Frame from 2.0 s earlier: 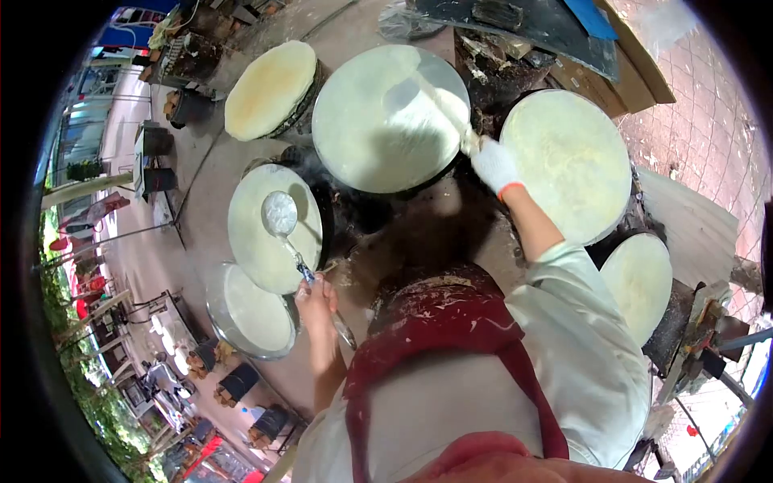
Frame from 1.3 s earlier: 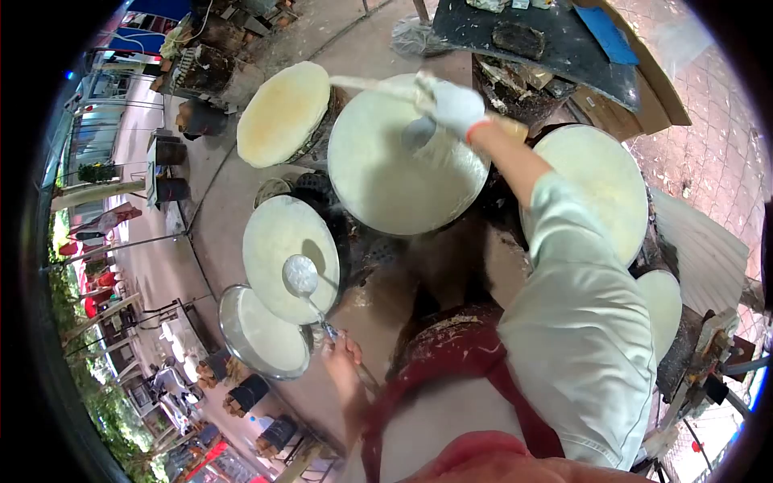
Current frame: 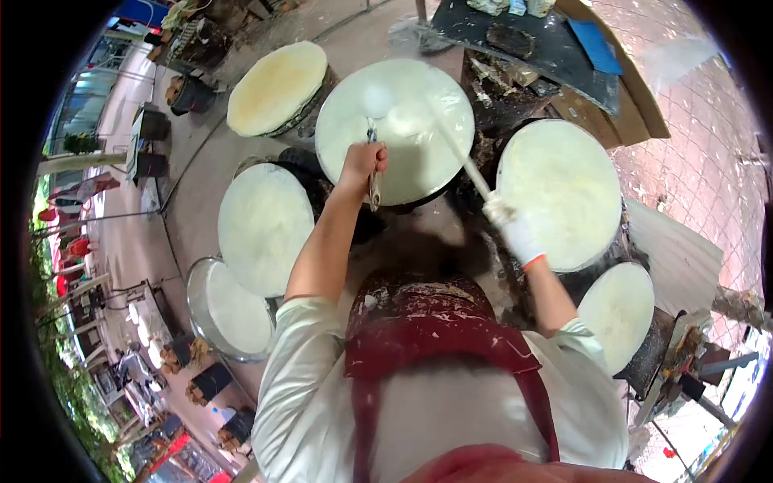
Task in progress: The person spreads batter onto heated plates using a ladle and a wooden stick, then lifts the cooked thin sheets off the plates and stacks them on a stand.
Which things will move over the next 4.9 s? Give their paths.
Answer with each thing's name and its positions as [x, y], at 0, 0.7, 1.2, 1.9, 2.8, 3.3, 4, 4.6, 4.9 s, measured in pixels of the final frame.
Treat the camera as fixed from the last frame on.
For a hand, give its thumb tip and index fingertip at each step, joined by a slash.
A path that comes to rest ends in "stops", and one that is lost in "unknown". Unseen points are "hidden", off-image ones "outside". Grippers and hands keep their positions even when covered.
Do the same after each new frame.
metal ladle: [372, 130] [312, 165] [429, 263] [562, 415] [628, 300] [628, 297] [627, 297] [594, 428] [543, 482]
long wooden stick: [465, 163] [400, 186] [514, 346] [581, 415] [646, 373] [640, 359] [676, 378] outside outside
thin round cooked sheet: [617, 314] [617, 314] [617, 314] [617, 314] [617, 314] [613, 325] [648, 359] outside outside
left hand: [383, 144]/[381, 154] [303, 196]/[310, 206] [404, 263]/[409, 280] [542, 417]/[543, 428] [616, 298]/[616, 312] [618, 294]/[617, 307] [619, 294]/[617, 305] [594, 424]/[588, 429] [544, 480]/outside
right hand: [482, 210]/[476, 204] [424, 227]/[427, 215] [481, 380]/[489, 372] [553, 428]/[561, 429] [620, 374]/[624, 390] [610, 372]/[621, 387] [654, 382]/[661, 381] outside outside

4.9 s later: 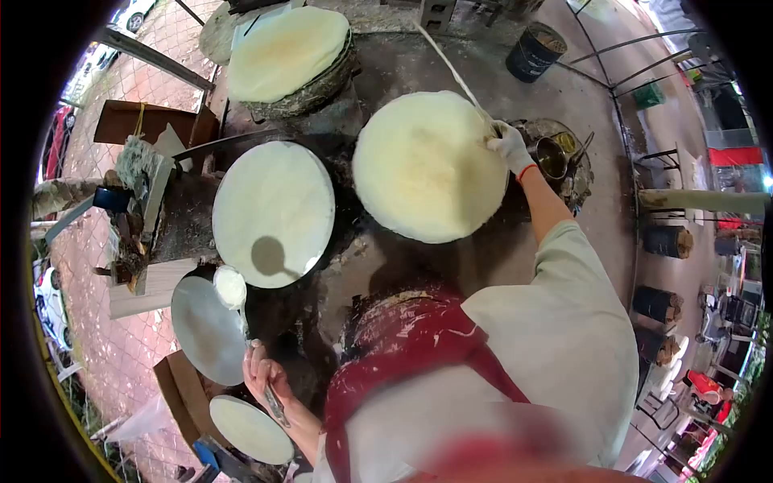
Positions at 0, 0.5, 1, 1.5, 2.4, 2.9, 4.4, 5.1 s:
metal ladle: [245, 328] [278, 279] [258, 314] [240, 374] [361, 452] [517, 473] [577, 472] outside
long wooden stick: [460, 82] [455, 72] [404, 61] outside [344, 356] [392, 427] [553, 439] [462, 354]
thin round cooked sheet: [430, 167] [428, 168] [429, 160] [347, 8] [272, 58] [284, 58] stops
left hand: [244, 354]/[249, 348] [274, 316]/[286, 301] [258, 346]/[263, 331] [246, 385]/[249, 379] [380, 461]/[385, 461] [522, 468]/[519, 466] [582, 468]/[580, 467] outside/[503, 478]
right hand: [486, 142]/[482, 126] [482, 123]/[486, 98] [469, 116]/[462, 105] outside [239, 123]/[242, 116] [434, 400]/[421, 400] [566, 402]/[557, 406] [519, 340]/[506, 333]

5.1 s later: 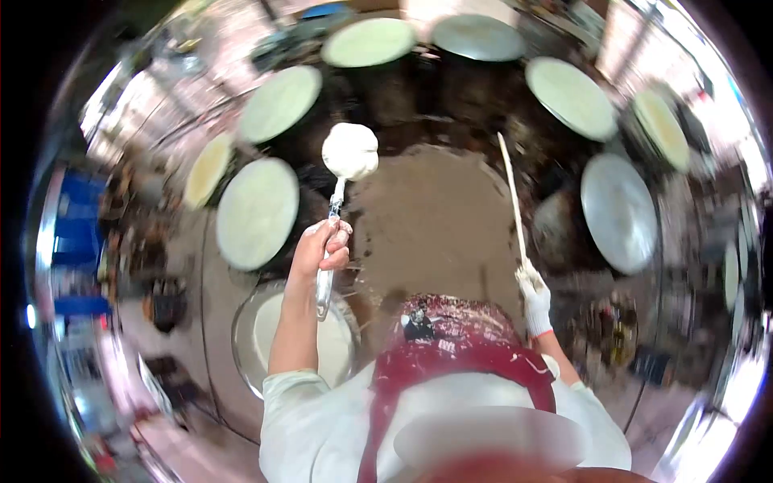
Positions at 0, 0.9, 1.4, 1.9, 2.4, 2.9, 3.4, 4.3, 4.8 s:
metal ladle: [336, 203] [656, 231] [646, 148] [622, 133] [606, 140] [594, 145] [587, 147] [604, 185] [547, 98]
long wooden stick: [516, 208] [650, 266] [650, 252] [649, 224] [644, 216] [657, 230] [642, 212] [642, 227] [607, 226]
left hand: [332, 217]/[344, 230] [654, 239]/[650, 243] [636, 160]/[635, 161] [616, 140]/[613, 145] [602, 154]/[601, 158] [591, 161]/[589, 165] [583, 160]/[579, 162] [590, 183]/[589, 182] [537, 110]/[535, 114]
right hand: [521, 277]/[525, 263] [634, 288]/[634, 292] [631, 264]/[628, 268] [635, 243]/[632, 243] [639, 252]/[636, 251] [654, 260]/[652, 259] [650, 252]/[646, 250] [625, 246]/[620, 247] [583, 223]/[577, 231]

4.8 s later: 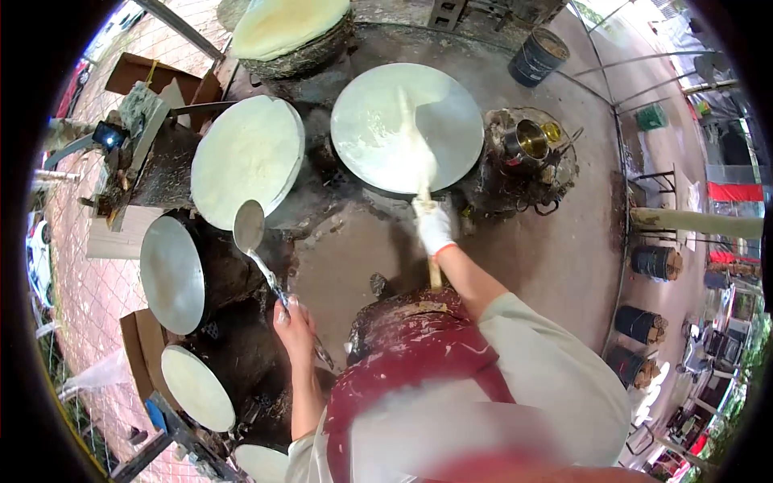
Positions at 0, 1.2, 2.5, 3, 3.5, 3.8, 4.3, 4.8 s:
metal ladle: [269, 275] [375, 246] [397, 132] [406, 125] [379, 136] [287, 174] [138, 280] [128, 301]
long wooden stick: [419, 163] [466, 140] [483, 121] [442, 145] [477, 126] [466, 154] [188, 230] [163, 265]
left hand: [293, 298]/[299, 300] [392, 263]/[400, 264] [405, 148]/[407, 155] [414, 138]/[417, 140] [370, 157]/[380, 153] [267, 206]/[281, 205] [141, 280]/[149, 283] [139, 304]/[138, 305]
right hand: [415, 202]/[420, 207] [500, 173]/[502, 161] [512, 160]/[504, 157] [459, 199]/[452, 198] [488, 175]/[482, 171] [481, 187]/[477, 180] [233, 250]/[232, 230] [185, 280]/[186, 263]

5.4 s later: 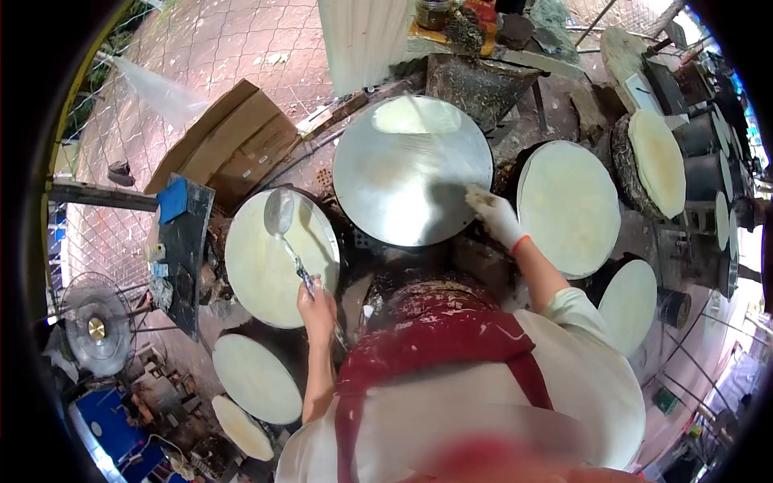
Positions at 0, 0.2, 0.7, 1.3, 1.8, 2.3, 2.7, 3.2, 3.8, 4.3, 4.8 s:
metal ladle: [296, 260] [285, 270] [313, 277] [326, 293] [335, 231] [392, 276] [288, 273] [292, 324] [346, 333] [361, 310] [357, 311]
long wooden stick: [447, 163] [432, 160] [446, 134] [417, 178] [455, 161] [474, 213] [355, 223] [385, 232] [463, 189] [474, 176] [448, 109]
left hand: [318, 278]/[323, 278] [316, 288]/[320, 287] [338, 294]/[343, 298] [350, 312]/[353, 318] [348, 255]/[344, 262] [393, 306]/[387, 304] [310, 301]/[312, 302] [312, 341]/[317, 343] [371, 347]/[374, 352] [381, 326]/[385, 327] [382, 329]/[387, 330]
right hand: [471, 198]/[470, 191] [473, 191]/[471, 182] [478, 156]/[472, 152] [479, 173]/[475, 177] [486, 161]/[476, 155] [509, 227]/[497, 217] [374, 259]/[376, 263] [418, 269]/[429, 271] [490, 226]/[500, 229] [490, 209]/[496, 211] [477, 129]/[479, 114]

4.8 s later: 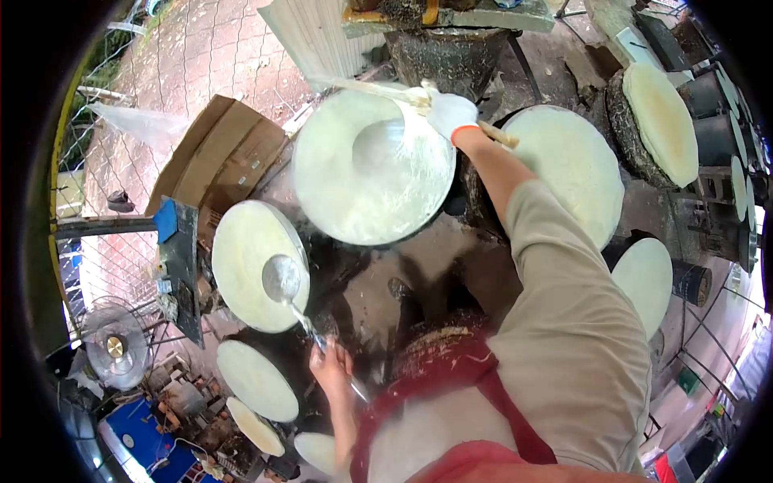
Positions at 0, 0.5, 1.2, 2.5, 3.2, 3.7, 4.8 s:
metal ladle: [304, 321] [299, 313] [307, 319] [315, 264] [378, 254] [402, 243] [433, 375]
long wooden stick: [393, 92] [433, 180] [419, 190] [357, 254] [630, 262] [655, 194] [640, 109]
thin round cooked sheet: [563, 176] [563, 176] [563, 176] [563, 176] [563, 176] [577, 184] [684, 131]
left hand: [330, 338]/[336, 339] [320, 328]/[326, 328] [329, 333]/[336, 332] [312, 256]/[308, 261] [349, 275]/[371, 278] [377, 265]/[400, 267] [430, 397]/[441, 395]
right hand: [428, 107]/[431, 90] [461, 225]/[456, 213] [462, 225]/[457, 213] [382, 299]/[383, 291] [598, 274]/[596, 279] [624, 217]/[638, 213] [675, 140]/[672, 127]

